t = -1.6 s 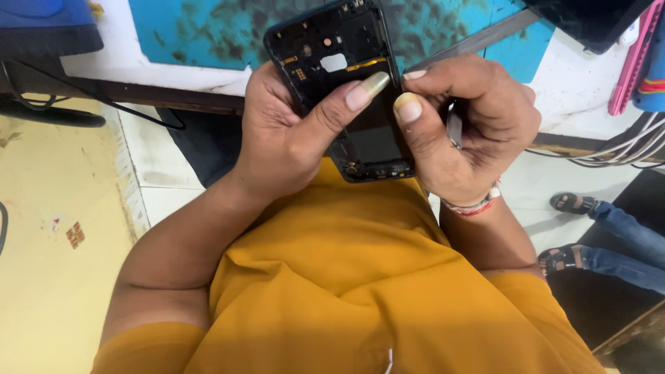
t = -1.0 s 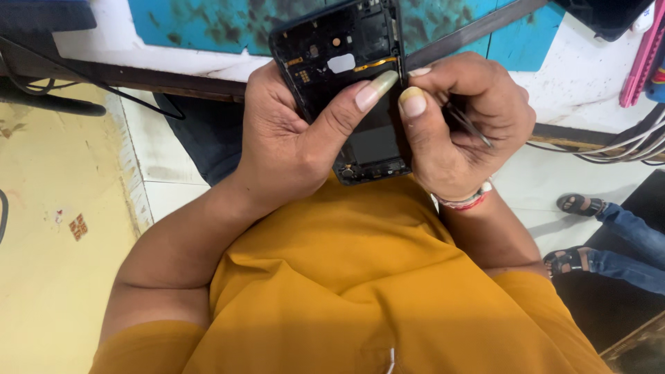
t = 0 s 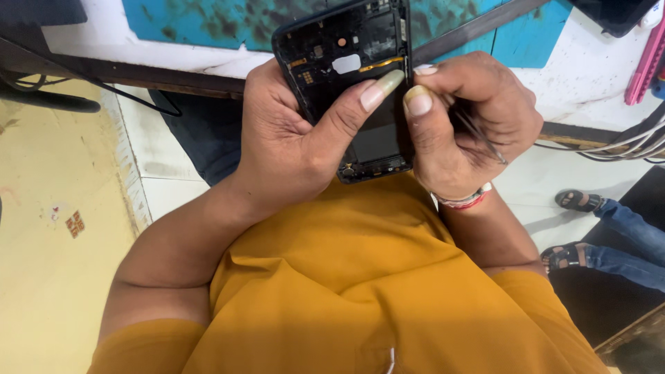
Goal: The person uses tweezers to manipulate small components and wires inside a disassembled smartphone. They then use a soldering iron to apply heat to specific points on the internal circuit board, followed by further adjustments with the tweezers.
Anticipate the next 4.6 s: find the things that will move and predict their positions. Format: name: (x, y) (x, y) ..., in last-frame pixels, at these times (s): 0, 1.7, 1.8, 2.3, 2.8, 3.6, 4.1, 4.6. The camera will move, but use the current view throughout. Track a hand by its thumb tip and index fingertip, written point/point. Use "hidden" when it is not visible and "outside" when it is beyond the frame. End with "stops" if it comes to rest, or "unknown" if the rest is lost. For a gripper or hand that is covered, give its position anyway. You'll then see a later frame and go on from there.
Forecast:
black opened smartphone frame: (354, 90) (373, 45) (372, 44) (354, 22) (343, 18) hidden hidden (330, 6)
metal tweezers: (475, 130) hidden hidden outside outside outside outside outside
left hand: (381, 91)/(390, 82) (329, 94)/(301, 9) (328, 94)/(303, 8) (310, 97)/(280, 1) (306, 97)/(279, 19) unknown

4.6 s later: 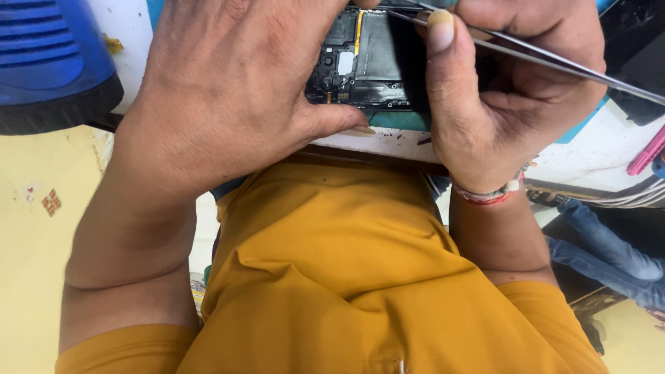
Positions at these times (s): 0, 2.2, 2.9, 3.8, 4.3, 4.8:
black opened smartphone frame: (388, 59) (383, 52) (375, 56) (402, 56) stops
metal tweezers: (530, 52) (494, 78) (492, 79) (530, 80) (528, 76) (531, 71)
left hand: (354, 117)/(345, 3) (353, 112)/(336, 0) (352, 115)/(338, 4) (344, 132)/(351, 28) (342, 129)/(350, 26) (352, 122)/(360, 21)
right hand: (446, 14)/(469, 24) (420, 35)/(450, 28) (415, 40)/(449, 29) (454, 39)/(490, 37) (452, 36)/(489, 33) (451, 39)/(485, 31)

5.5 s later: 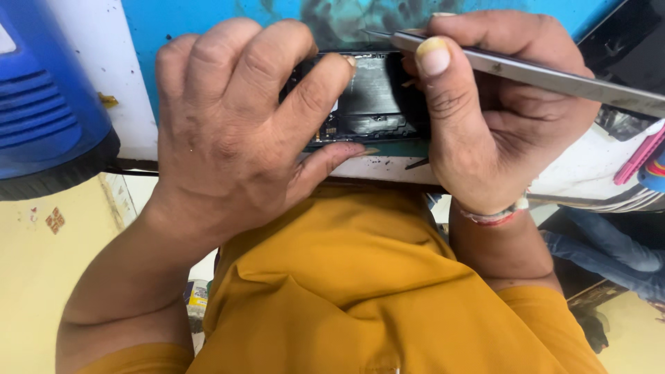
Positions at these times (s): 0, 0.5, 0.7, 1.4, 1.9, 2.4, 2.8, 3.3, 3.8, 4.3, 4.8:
metal tweezers: (525, 71) (519, 78) (518, 84) (510, 95) (522, 93) (504, 118) (494, 124) (502, 116) (511, 88) (431, 145) (410, 150)
left hand: (341, 162)/(332, 75) (344, 166)/(335, 76) (338, 167)/(336, 79) (340, 169)/(335, 77) (336, 164)/(335, 76) (338, 164)/(335, 75) (338, 166)/(336, 76) (338, 168)/(336, 76) (337, 165)/(335, 77) (332, 157)/(334, 77) (324, 158)/(333, 77)
right hand: (438, 51)/(447, 44) (432, 55)/(445, 59) (429, 55)/(443, 62) (423, 61)/(439, 66) (429, 61)/(448, 56) (429, 83)/(450, 67) (424, 85)/(439, 76) (427, 82)/(445, 68) (450, 77)/(472, 55) (404, 124)/(418, 103) (383, 132)/(380, 116)

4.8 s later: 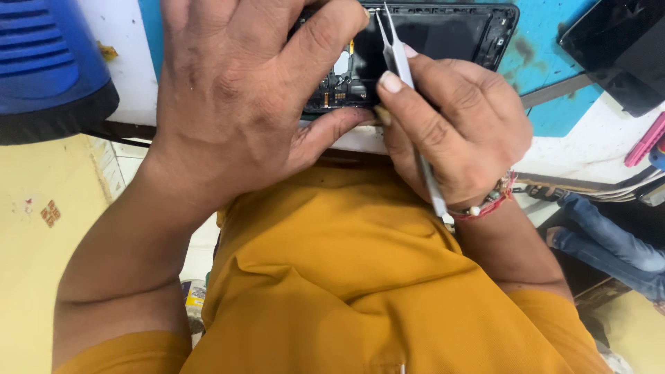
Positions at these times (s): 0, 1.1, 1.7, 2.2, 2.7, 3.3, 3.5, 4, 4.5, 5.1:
black opened smartphone frame: (378, 57) (379, 62) (377, 63) (377, 61) (377, 62) (377, 63) (378, 62) (376, 60) (382, 59) (386, 69)
metal tweezers: (412, 112) (449, 123) (526, 16) (521, 26) (519, 27) (520, 27) (520, 25) (545, 37) (508, 79) (558, 99)
left hand: (328, 123)/(339, 30) (333, 130)/(338, 40) (339, 141)/(337, 42) (339, 139)/(336, 43) (339, 139)/(336, 44) (340, 138)/(340, 44) (339, 138)/(341, 44) (334, 135)/(334, 41) (328, 131)/(322, 38) (335, 137)/(316, 56)
right hand: (386, 97)/(384, 74) (415, 117)/(458, 58) (431, 50)/outside (426, 39)/(431, 5) (427, 28)/(423, 16) (424, 21)/(416, 20) (424, 19)/(416, 17) (456, 5)/(460, 7) (436, 40)/(439, 26) (460, 56)/(464, 42)

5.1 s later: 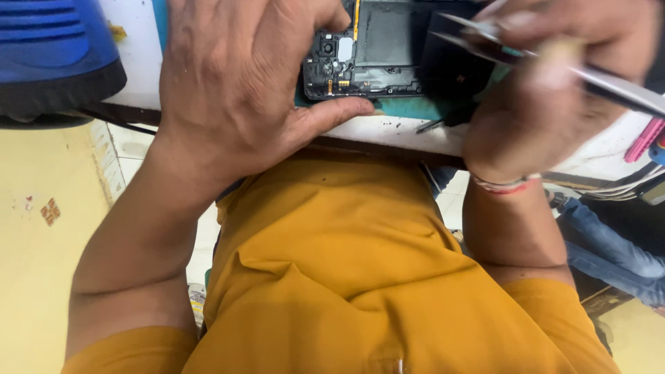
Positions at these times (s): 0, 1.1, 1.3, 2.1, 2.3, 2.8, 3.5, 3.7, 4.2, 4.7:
black opened smartphone frame: (387, 46) (394, 73) (394, 71) (386, 64) (385, 63) (385, 62) (394, 61) (395, 62) (394, 53) (391, 57)
metal tweezers: (561, 68) (476, 78) (484, 65) (481, 62) (481, 60) (482, 55) (510, 66) (601, 95) (477, 111) (480, 106)
left hand: (337, 119)/(316, 31) (401, 63)/outside (410, 67)/outside (407, 56)/outside (402, 53)/outside (402, 50)/outside (397, 46)/outside (403, 40)/(371, 6) (416, 44)/(405, 35) (413, 46)/(406, 35)
right hand: (460, 29)/(464, 13) (447, 82)/(465, 74) (450, 76)/(460, 67) (445, 62)/(453, 57) (446, 58)/(453, 56) (446, 56)/(451, 55) (482, 48)/(477, 39) (580, 74)/(525, 49) (434, 73)/(471, 49) (431, 72)/(475, 44)

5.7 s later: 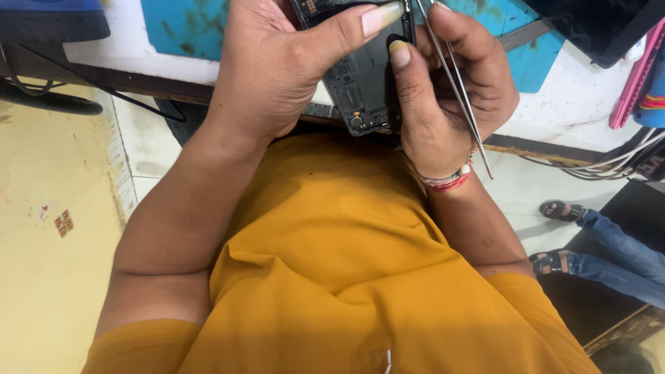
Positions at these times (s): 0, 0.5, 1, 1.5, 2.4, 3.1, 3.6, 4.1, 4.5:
black opened smartphone frame: (359, 37) (359, 38) (360, 38) (369, 41) (386, 44) (388, 44) (380, 41) (352, 33) (350, 48)
metal tweezers: (455, 81) (455, 82) (455, 81) (484, 76) (445, 60) (429, 73) (438, 71) (390, 64) (385, 62)
left hand: (369, 17)/(365, 8) (376, 20)/(365, 8) (379, 17)/(368, 7) (359, 11)/(358, 24) (377, 70)/outside (383, 82)/(378, 4) (390, 96)/(379, 10) (327, 95)/outside (330, 102)/outside
right hand: (403, 51)/(441, 20) (402, 53)/(443, 17) (403, 53)/(440, 21) (424, 25)/outside (430, 16)/outside (438, 28)/(445, 6) (427, 17)/(439, 8) (410, 32)/(388, 13) (399, 30)/(380, 17)

